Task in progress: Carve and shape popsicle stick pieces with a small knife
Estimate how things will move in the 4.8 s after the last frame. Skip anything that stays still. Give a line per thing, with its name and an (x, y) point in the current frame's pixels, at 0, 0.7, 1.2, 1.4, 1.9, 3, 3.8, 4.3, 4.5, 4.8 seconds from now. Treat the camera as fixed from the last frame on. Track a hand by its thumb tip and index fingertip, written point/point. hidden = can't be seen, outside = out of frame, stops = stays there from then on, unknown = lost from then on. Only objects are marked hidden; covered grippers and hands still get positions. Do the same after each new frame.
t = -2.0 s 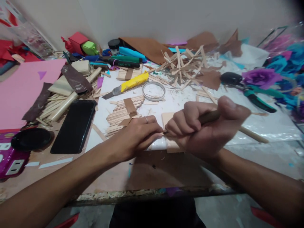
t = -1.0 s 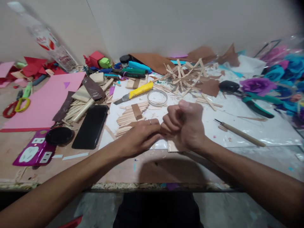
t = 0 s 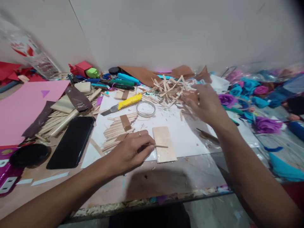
wooden-handled carving knife: (194, 99) (188, 102) (185, 104) stops
popsicle stick: (158, 146) (144, 125) (148, 127) (148, 126) (147, 125) (145, 126) (149, 128) (147, 127) stops
short thin wooden stick piece: hidden (161, 113) (157, 119) (155, 121) (149, 128) (148, 130) (150, 131) (149, 130) stops
left hand: (153, 147)/(155, 150) (151, 128)/(148, 128) (150, 134)/(151, 131) (150, 134)/(151, 131) (151, 132)/(151, 127) (148, 132)/(149, 129) (150, 135)/(152, 130) stops
right hand: (188, 98)/(187, 95) (166, 116)/(165, 117) (149, 133)/(153, 140) (150, 134)/(153, 141) (152, 127)/(155, 135) (150, 132)/(157, 139) (150, 134)/(154, 142) (149, 136)/(154, 139) (149, 130)/(153, 140) (147, 131)/(153, 140)

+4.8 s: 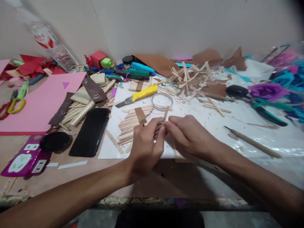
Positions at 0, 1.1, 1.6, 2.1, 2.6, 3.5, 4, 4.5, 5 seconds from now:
popsicle stick: (164, 120) (167, 126) (167, 126) (167, 128) (167, 129) (166, 128) (167, 130) (164, 126) (165, 124)
short thin wooden stick piece: (164, 124) (170, 129) (169, 133) (168, 131) (168, 131) (167, 133) (169, 133) (168, 130) (175, 124)
left hand: (167, 129)/(171, 122) (171, 133)/(169, 132) (172, 134)/(166, 131) (171, 134)/(166, 131) (176, 137)/(168, 134) (172, 137)/(168, 135) (174, 140)/(167, 137) (168, 131)/(163, 127) (167, 130)/(163, 126)
right hand: (166, 124)/(171, 135) (171, 130)/(178, 140) (170, 132)/(179, 145) (170, 130)/(178, 144) (169, 131)/(179, 143) (171, 135)/(177, 146) (167, 134)/(178, 146) (170, 130)/(174, 141) (179, 125)/(189, 137)

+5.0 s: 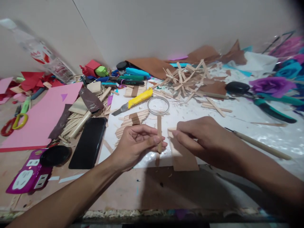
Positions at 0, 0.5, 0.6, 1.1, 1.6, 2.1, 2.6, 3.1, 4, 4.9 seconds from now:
wooden-handled carving knife: (211, 95) (211, 95) (211, 95) (211, 95) hidden hidden hidden (241, 78) (205, 112) (188, 112)
popsicle stick: (160, 133) (161, 146) (162, 140) (171, 144) (177, 151) (178, 154) (177, 149) (178, 149) (176, 147) (175, 146)
short thin wooden stick piece: (172, 130) (177, 122) (177, 122) (177, 122) (177, 122) (177, 122) (177, 122) (177, 122) hidden hidden
left hand: (162, 139)/(158, 134) (159, 147)/(162, 141) (158, 147)/(162, 143) (161, 148)/(170, 141) (169, 151)/(172, 153) (170, 151)/(174, 155) (168, 148)/(172, 152) (170, 148)/(172, 151) (171, 149)/(171, 151) (172, 148)/(175, 152)
right hand: (175, 132)/(187, 144) (173, 159)/(171, 153) (175, 151)/(175, 155) (181, 139)/(184, 143) (192, 93)/(187, 86) (188, 74)/(184, 72) (210, 91)/(226, 93) (226, 77)/(240, 78) (237, 66)/(209, 125) (195, 80)/(192, 120)

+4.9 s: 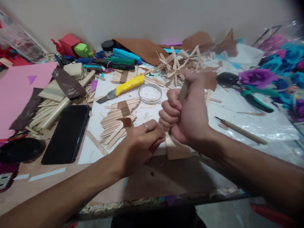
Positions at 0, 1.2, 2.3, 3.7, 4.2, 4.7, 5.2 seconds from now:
wooden-handled carving knife: (182, 96) (195, 93) (179, 99) (216, 92) (203, 93) (194, 94) (188, 94)
popsicle stick: (166, 135) (167, 136) (165, 136) (171, 139) (155, 114) (139, 107) (147, 117)
short thin wooden stick piece: hidden hidden hidden hidden hidden (160, 104) (151, 120)
left hand: (163, 138)/(165, 141) (164, 140)/(165, 141) (164, 138)/(164, 142) (161, 142)/(165, 143) (147, 121)/(150, 119) (147, 109)/(143, 106) (151, 121)/(150, 121)
right hand: (192, 58)/(186, 106) (212, 49)/(200, 104) (187, 62)/(184, 109) (267, 26)/(214, 105) (169, 107)/(171, 108) (167, 102)/(167, 105) (153, 122)/(156, 127)

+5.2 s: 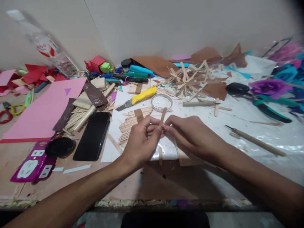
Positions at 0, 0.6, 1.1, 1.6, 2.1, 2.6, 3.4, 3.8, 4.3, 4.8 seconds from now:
popsicle stick: (161, 123) (163, 124) (163, 124) (164, 123) (166, 123) (165, 123) (164, 121) (165, 121) (167, 120) (160, 130)
left hand: (165, 126)/(163, 127) (166, 130)/(167, 125) (165, 131)/(169, 125) (166, 130)/(169, 124) (165, 131)/(169, 125) (165, 130)/(170, 122) (165, 130)/(169, 120) (165, 130)/(170, 121) (165, 130)/(170, 121) (166, 132)/(169, 128)
right hand: (167, 128)/(168, 132) (168, 128)/(169, 136) (166, 132)/(170, 136) (170, 130)/(173, 138) (170, 134)/(172, 136) (167, 130)/(172, 135) (165, 131)/(171, 132) (166, 131)/(170, 133) (167, 130)/(170, 131) (170, 130)/(165, 132)

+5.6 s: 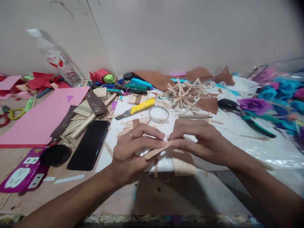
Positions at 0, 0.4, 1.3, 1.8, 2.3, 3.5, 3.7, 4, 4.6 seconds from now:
wooden-handled carving knife: (193, 117) (193, 117) (193, 117) (193, 117) (194, 115) (206, 125) (205, 126) (204, 126) (190, 120)
popsicle stick: (158, 149) (163, 143) (169, 143) (165, 143) (174, 148) (176, 148) (176, 148) (175, 148) (178, 152)
left hand: (164, 150)/(170, 146) (163, 147)/(168, 143) (163, 149)/(169, 147) (163, 147)/(164, 144) (167, 151)/(171, 150) (172, 152)/(176, 154) (172, 153)/(177, 153) (173, 153)/(177, 154) (173, 152)/(175, 155)
right hand: (170, 145)/(168, 145) (173, 145)/(175, 144) (172, 139)/(184, 149) (172, 143)/(181, 149) (189, 117)/(186, 116) (212, 96)/(208, 134) (203, 108)/(206, 134) (204, 103)/(205, 136) (189, 97)/(194, 127)

